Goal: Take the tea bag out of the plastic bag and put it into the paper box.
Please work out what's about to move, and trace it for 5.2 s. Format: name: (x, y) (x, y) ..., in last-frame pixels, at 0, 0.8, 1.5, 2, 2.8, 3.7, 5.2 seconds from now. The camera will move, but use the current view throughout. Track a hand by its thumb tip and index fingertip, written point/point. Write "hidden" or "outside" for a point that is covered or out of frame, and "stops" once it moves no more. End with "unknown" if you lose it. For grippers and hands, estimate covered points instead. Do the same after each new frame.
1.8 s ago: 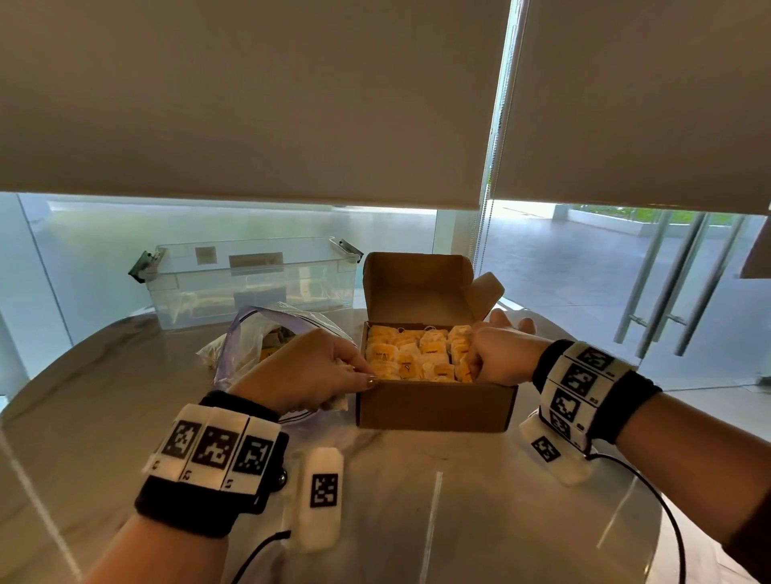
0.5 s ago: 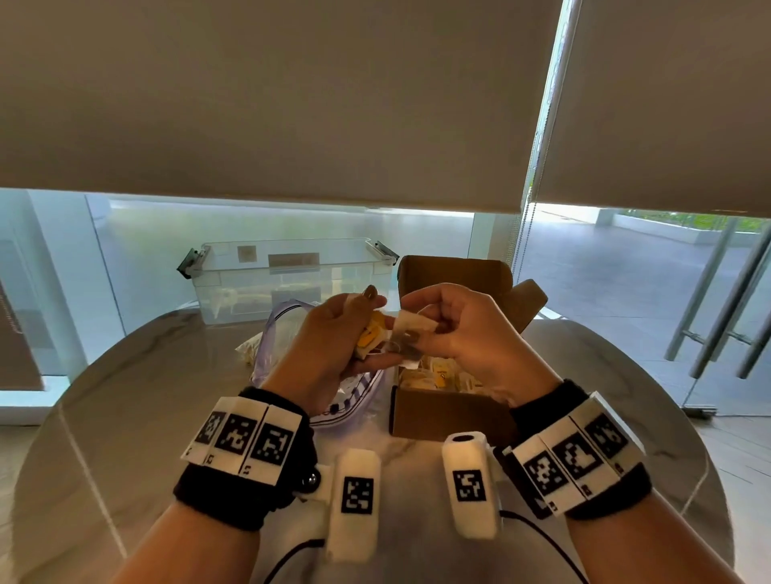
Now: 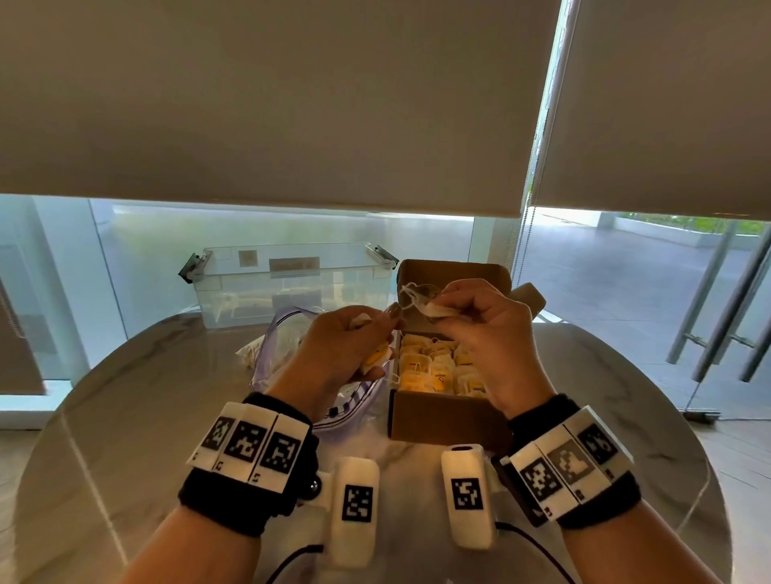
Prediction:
small bunch of yellow-tagged tea bags: (375, 349) (371, 329) (382, 367) (381, 367) (400, 362) hidden hidden
tea bag with yellow tag: (434, 306) (410, 333) (521, 381) (501, 385) hidden hidden hidden
tea bag with yellow tag: hidden hidden hidden hidden (403, 350) (455, 323) (500, 386)
left hand: (392, 303)/(400, 320) (406, 314)/(405, 323) (415, 376)/(411, 376) (416, 381)/(410, 381) (393, 298)/(422, 307) (424, 326)/(440, 326) (420, 383)/(418, 376)
right hand: (428, 315)/(431, 300) (401, 337)/(404, 329) (506, 388)/(522, 382) (503, 380)/(504, 388) (408, 348)/(420, 357) (456, 314)/(460, 308) (509, 382)/(495, 394)

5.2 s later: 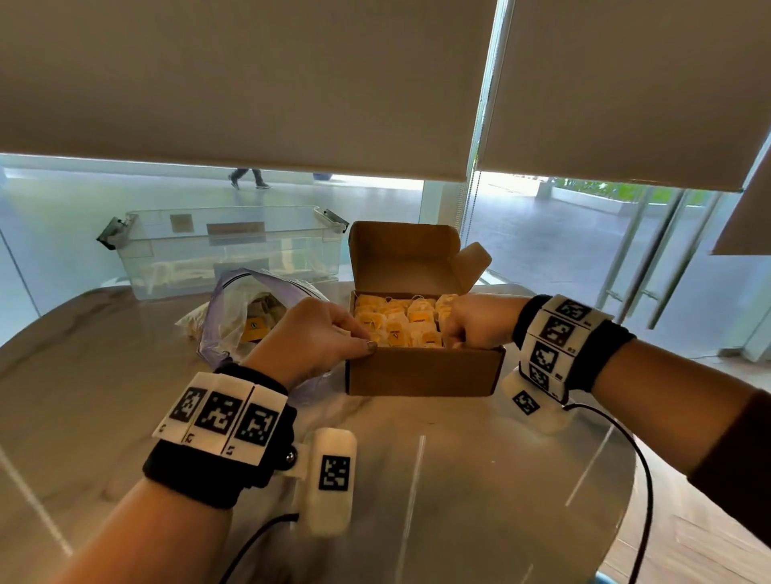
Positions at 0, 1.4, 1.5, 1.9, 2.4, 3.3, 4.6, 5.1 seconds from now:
small bunch of yellow-tagged tea bags: hidden (371, 300) (370, 300) (356, 289) (351, 284) (337, 276) hidden hidden
tea bag with yellow tag: hidden hidden hidden (384, 282) (376, 274) (376, 269) (385, 283) (398, 302)
left hand: (374, 339)/(371, 332) (383, 300)/(381, 257) (379, 297)/(385, 263) (362, 289)/(368, 252) (369, 276)/(360, 239) (320, 274)/(346, 261) (370, 280)/(373, 292) (383, 308)/(378, 312)
right hand: (457, 334)/(445, 347) (388, 293)/(380, 291) (392, 295)/(386, 288) (401, 281)/(405, 254) (373, 273)/(370, 276) (382, 273)/(382, 264) (388, 286)/(394, 256) (411, 303)/(406, 294)

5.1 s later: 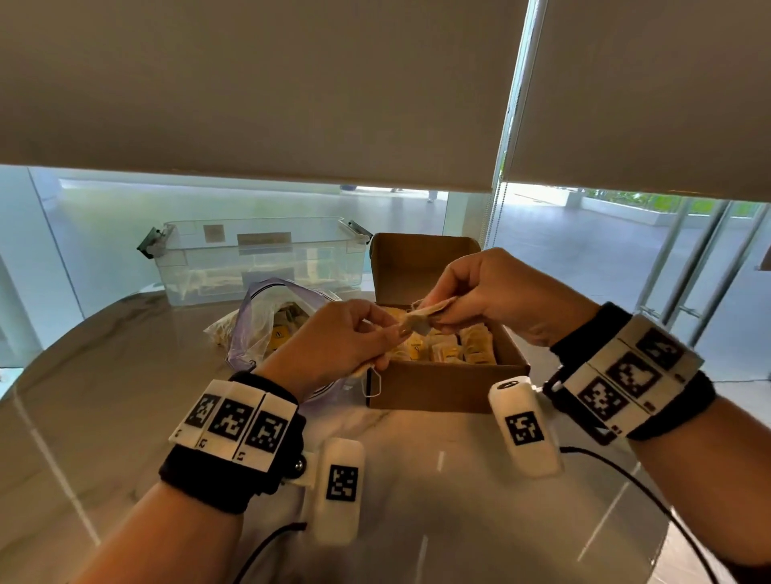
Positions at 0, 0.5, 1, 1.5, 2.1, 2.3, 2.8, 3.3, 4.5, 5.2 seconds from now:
tea bag with yellow tag: (420, 317) (492, 347) (474, 354) (471, 352) hidden hidden hidden hidden hidden hidden
tea bag with yellow tag: hidden hidden hidden hidden (403, 316) (407, 306) (490, 303) (501, 339) hidden hidden
left hand: (405, 322)/(400, 325) (399, 358)/(388, 357) (397, 359)/(385, 359) (398, 359)/(387, 358) (401, 312)/(396, 259) (411, 303)/(391, 248) (425, 317)/(440, 309) (485, 354)/(480, 355) (335, 286)/(363, 265) (230, 316)/(253, 289)
right hand: (433, 318)/(429, 309) (486, 354)/(497, 353) (482, 358)/(464, 370) (485, 354)/(472, 365) (416, 296)/(411, 301) (402, 311)/(400, 303) (487, 301)/(499, 298) (500, 345)/(522, 338) (441, 302)/(433, 295) (309, 346)/(292, 325)

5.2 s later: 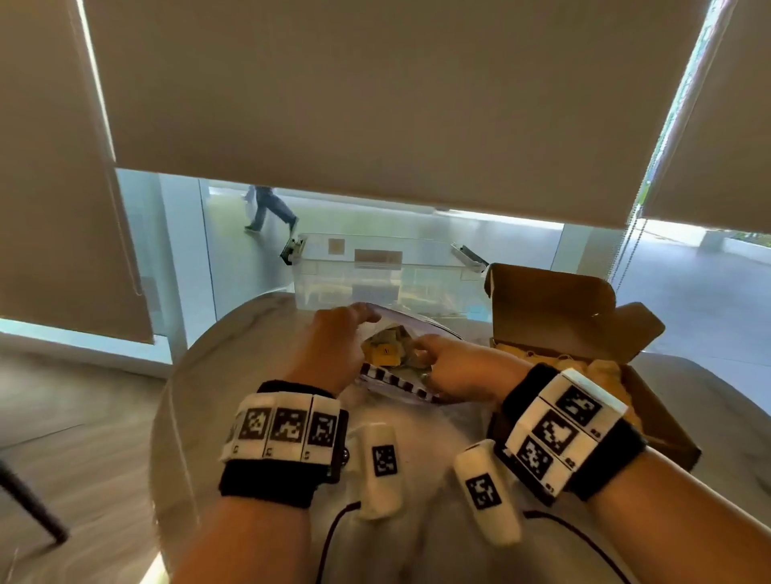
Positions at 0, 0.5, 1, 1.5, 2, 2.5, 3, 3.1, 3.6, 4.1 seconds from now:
handful of yellow-tagged tea bags: hidden hidden hidden hidden hidden hidden (376, 368) (376, 368) (383, 366) (447, 340)
left hand: (356, 332)/(378, 309) (381, 379)/(395, 321) (345, 351)/(372, 323) (350, 361)/(371, 339) (383, 385)/(379, 331) (387, 388)/(387, 318) (394, 385)/(386, 303) (392, 388)/(388, 303) (382, 396)/(384, 308) (379, 335)/(414, 295)
right hand: (426, 374)/(408, 348) (417, 339)/(409, 332) (451, 357)/(419, 341) (445, 358)/(424, 352) (417, 384)/(421, 346) (377, 353)/(361, 340) (371, 383)/(366, 355) (375, 378)/(368, 360) (399, 346)/(379, 346) (463, 315)/(457, 303)

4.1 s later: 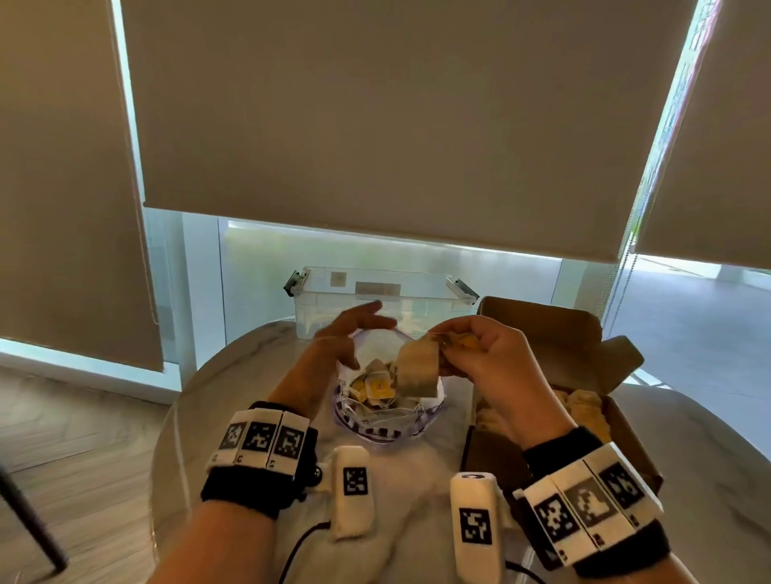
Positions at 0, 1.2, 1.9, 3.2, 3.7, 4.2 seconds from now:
handful of yellow-tagged tea bags: (422, 365) (459, 359) hidden (454, 434) (454, 433) (442, 357)
tea bag with yellow tag: hidden (484, 338) (547, 314) (493, 373) stops
left hand: (361, 359)/(396, 324) (469, 325)/(479, 331) (465, 364)/(453, 375) (488, 422)/(462, 424) (488, 418)/(463, 421) (426, 312)/(452, 349)
right hand: (437, 343)/(430, 332) (479, 340)/(479, 333) (541, 314)/(551, 304) (488, 365)/(482, 362) (486, 391)/(482, 356) (457, 325)/(459, 330)

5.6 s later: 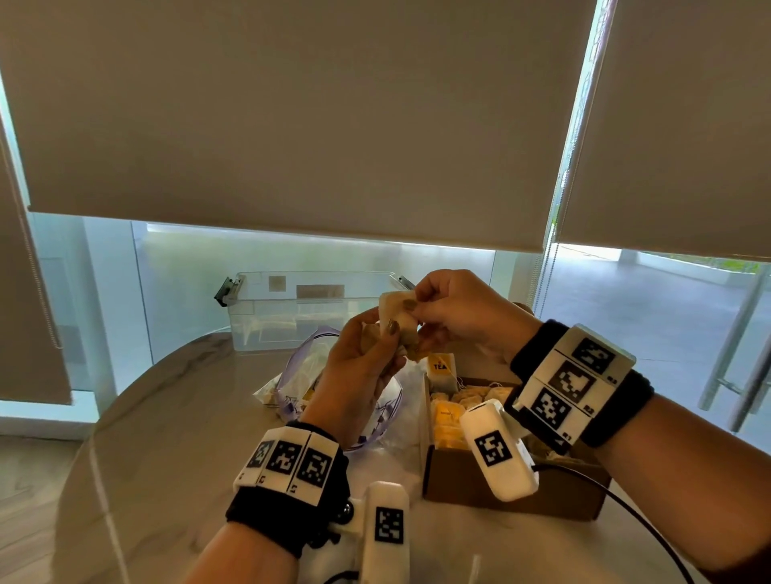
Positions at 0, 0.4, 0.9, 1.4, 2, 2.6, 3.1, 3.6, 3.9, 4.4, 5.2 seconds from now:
handful of yellow-tagged tea bags: (385, 341) (395, 351) (398, 403) (396, 411) (402, 446) (401, 364) (390, 352) (385, 381) (394, 365) (383, 375) (394, 383)
tea bag with yellow tag: (399, 314) (416, 297) (450, 339) (428, 337) (441, 373) (442, 375) (442, 375) (442, 375) (442, 375) (442, 375) hidden
tea bag with yellow tag: hidden hidden hidden hidden hidden (422, 350) (424, 339) (447, 312) (444, 351) (451, 340) (443, 376)
left hand: (392, 326)/(396, 306) (390, 332)/(397, 321) (431, 343)/(440, 351) (424, 351)/(413, 361) (439, 403)/(432, 404) (400, 334)/(410, 323) (411, 342)/(414, 318) (395, 341)/(405, 333) (428, 345)/(430, 326) (418, 369)/(419, 365) (429, 370)/(431, 380)
right hand: (403, 310)/(404, 303) (423, 287)/(423, 278) (447, 327)/(442, 324) (431, 337)/(427, 332) (444, 381)/(435, 361) (418, 335)/(419, 338) (424, 336)/(420, 318) (454, 304)/(444, 265) (430, 337)/(414, 259) (449, 336)/(449, 330) (435, 370)/(429, 363)

